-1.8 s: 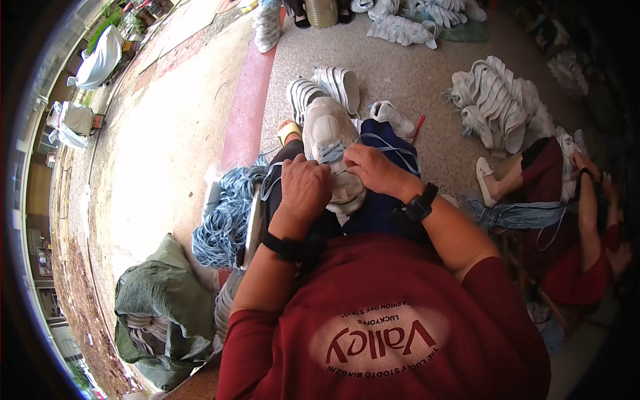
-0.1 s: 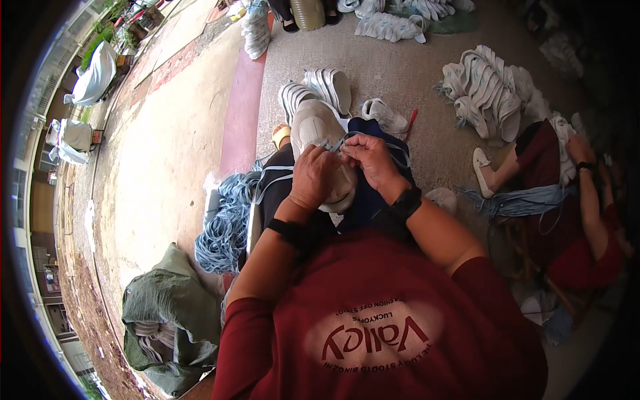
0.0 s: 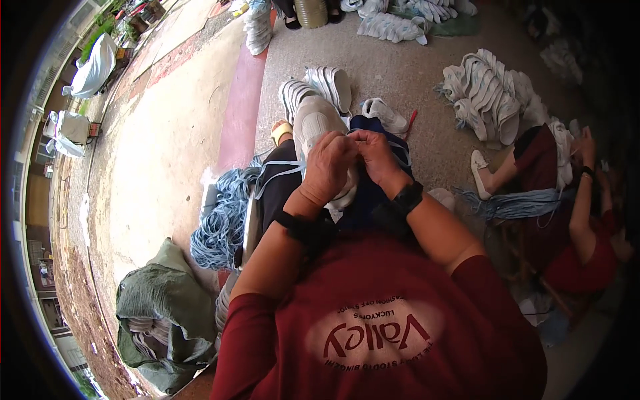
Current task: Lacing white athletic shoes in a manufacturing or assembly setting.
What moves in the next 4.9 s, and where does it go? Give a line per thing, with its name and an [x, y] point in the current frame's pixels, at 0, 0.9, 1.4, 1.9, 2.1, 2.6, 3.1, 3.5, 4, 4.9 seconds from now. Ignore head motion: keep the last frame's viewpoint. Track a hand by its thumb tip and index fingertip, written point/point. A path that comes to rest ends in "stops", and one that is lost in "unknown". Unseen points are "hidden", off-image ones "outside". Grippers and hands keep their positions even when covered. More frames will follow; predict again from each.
white athletic shoe: [321, 134] [316, 145] [314, 143] [319, 144] [318, 144] [322, 142] [319, 139] [323, 151] stops
light blue shoelace: [298, 165] [325, 151] [319, 152] [320, 150] [320, 149] [321, 149] [319, 149] [325, 153] stops
left hand: [346, 155]/[349, 152] [342, 200]/[340, 198] [343, 201]/[342, 198] [322, 179]/[318, 167] [322, 178]/[319, 165] [312, 170]/[308, 171] [305, 153]/[305, 159] [177, 238]/[183, 246] [294, 162]/[290, 159] [300, 158]/[298, 166]
right hand: [347, 141]/[345, 142] [347, 163]/[350, 162] [331, 168]/[336, 163] [337, 165]/[334, 162] [336, 165]/[334, 163] [329, 169]/[327, 164] [325, 161]/[325, 158] [493, 149]/[493, 150] [357, 157]/[353, 144] [347, 151]/[359, 160]

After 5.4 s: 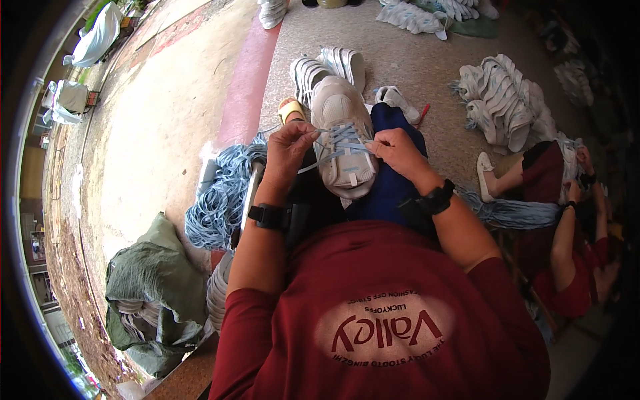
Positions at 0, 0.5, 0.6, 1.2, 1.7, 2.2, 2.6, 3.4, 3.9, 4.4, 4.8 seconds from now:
white athletic shoe: [342, 136] [342, 136] [342, 136] [342, 136] [343, 134] [343, 131] [344, 130] [342, 122] [342, 125] [342, 125] [341, 131]
light blue shoelace: [343, 139] [345, 139] [345, 138] [344, 138] [343, 132] [343, 130] [345, 129] [335, 127] [338, 129] [348, 129] [349, 131]
left hand: [315, 135]/[316, 134] [311, 135]/[316, 133] [312, 137]/[317, 134] [256, 163]/[251, 163] [329, 161]/[323, 139] [338, 158]/[335, 153] [336, 141]/[335, 139] [326, 136]/[321, 140] [337, 158]/[331, 158] [326, 144]/[330, 140] [280, 166]/[282, 159]
right hand: [367, 145]/[380, 153] [366, 142]/[375, 153] [366, 142]/[376, 155] [441, 143]/[444, 134] [365, 164]/[363, 135] [368, 161]/[366, 135] [356, 145]/[366, 140] [341, 140]/[345, 132] [350, 156]/[346, 147] [365, 148]/[354, 144] [401, 151]/[399, 150]

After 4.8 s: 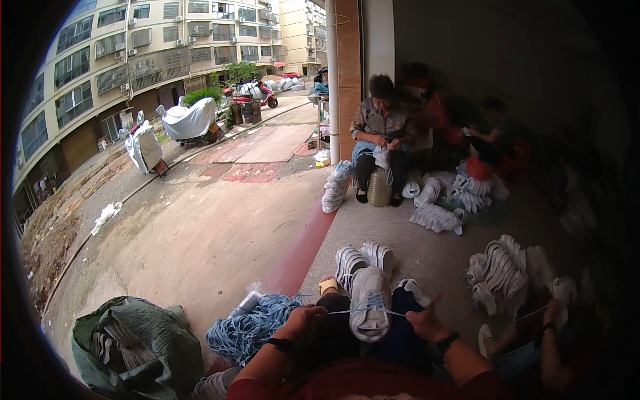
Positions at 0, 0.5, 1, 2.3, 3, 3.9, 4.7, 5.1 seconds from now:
light blue shoelace: [375, 303] [363, 298] [362, 295] [361, 296] [359, 295] [373, 301] stops
left hand: [320, 317]/[323, 312] [281, 340]/[281, 334] [337, 313]/[338, 305] [392, 293]/[397, 285] [364, 285]/[372, 277] [355, 321]/[352, 324] [344, 299]/[346, 298] [348, 308]/[348, 311]
right hand: [409, 320]/[407, 319] [445, 362]/[446, 364] [438, 387]/[437, 389] [417, 390]/[417, 391] [416, 389]/[416, 390] [388, 336]/[393, 335] [384, 306]/[388, 310] [383, 307]/[387, 309]

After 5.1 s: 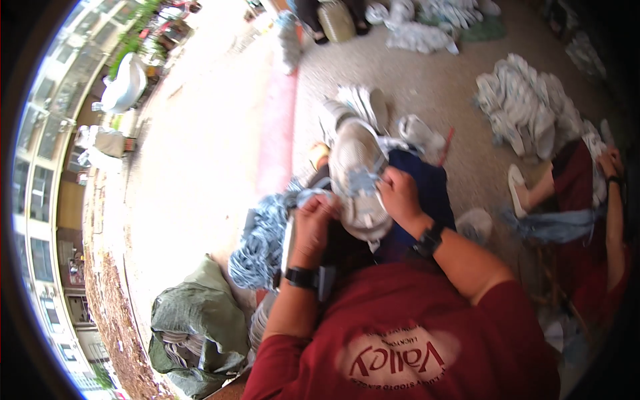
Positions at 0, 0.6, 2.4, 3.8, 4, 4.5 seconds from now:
light blue shoelace: [361, 181] [364, 175] [357, 180] [341, 181] [340, 182] [345, 189]
left hand: [333, 200]/[333, 205] [373, 193]/[371, 192] [345, 190]/[342, 193] [339, 196]/[341, 194] [338, 194]/[338, 195] [338, 197]/[335, 196]
right hand: [380, 182]/[386, 184] [382, 187]/[385, 189] [359, 208]/[363, 203] [344, 199]/[349, 196] [343, 204]/[347, 201] [345, 218]/[349, 213]

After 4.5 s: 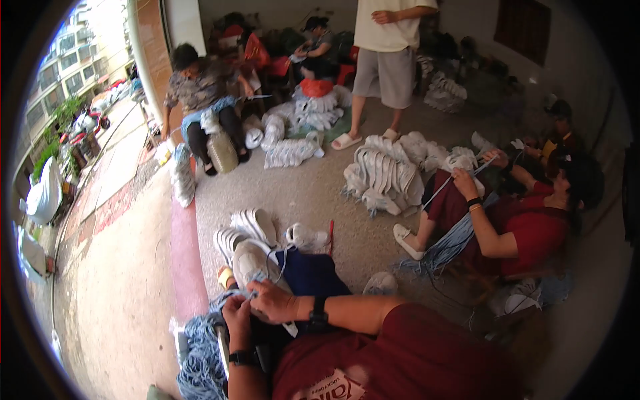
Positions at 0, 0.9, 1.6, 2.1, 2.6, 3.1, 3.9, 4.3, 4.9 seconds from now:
light blue shoelace: [251, 291] [261, 282] stops
left hand: [248, 300]/[246, 300] [231, 301]/[234, 303] [230, 312]/[226, 309] [247, 293]/[248, 293] [251, 290]/[256, 294] [247, 288]/[253, 290] [244, 288]/[244, 290] [246, 289]/[250, 299] [228, 313]/[226, 315]
right hand: [257, 311]/[260, 307] [343, 259]/[347, 267] [288, 275]/[287, 272] [278, 276]/[280, 277] [278, 276]/[278, 275] [274, 283]/[274, 283] [273, 282]/[280, 285] [281, 283]/[285, 275] [338, 256]/[338, 252]

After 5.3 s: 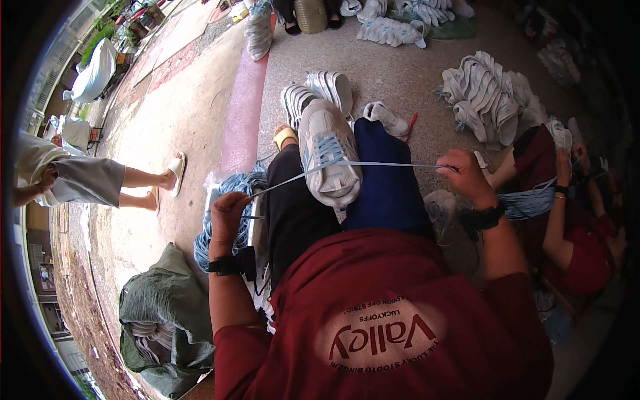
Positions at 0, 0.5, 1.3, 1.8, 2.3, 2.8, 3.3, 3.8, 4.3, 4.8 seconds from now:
left hand: [246, 201]/[245, 199] [192, 229]/[193, 229] [203, 269]/[203, 271] [274, 201]/[273, 210] [293, 162]/[296, 163] [309, 175]/[308, 182] [307, 157]/[309, 158] [321, 166]/[317, 169] [328, 160]/[328, 165] [319, 161]/[319, 167]
right hand: [441, 169]/[444, 168] [488, 176]/[493, 182] [493, 223]/[493, 224] [398, 196]/[403, 194] [350, 156]/[356, 154] [348, 164]/[351, 160] [352, 162]/[350, 157] [356, 156]/[354, 155] [360, 160]/[356, 159] [331, 183]/[332, 181]

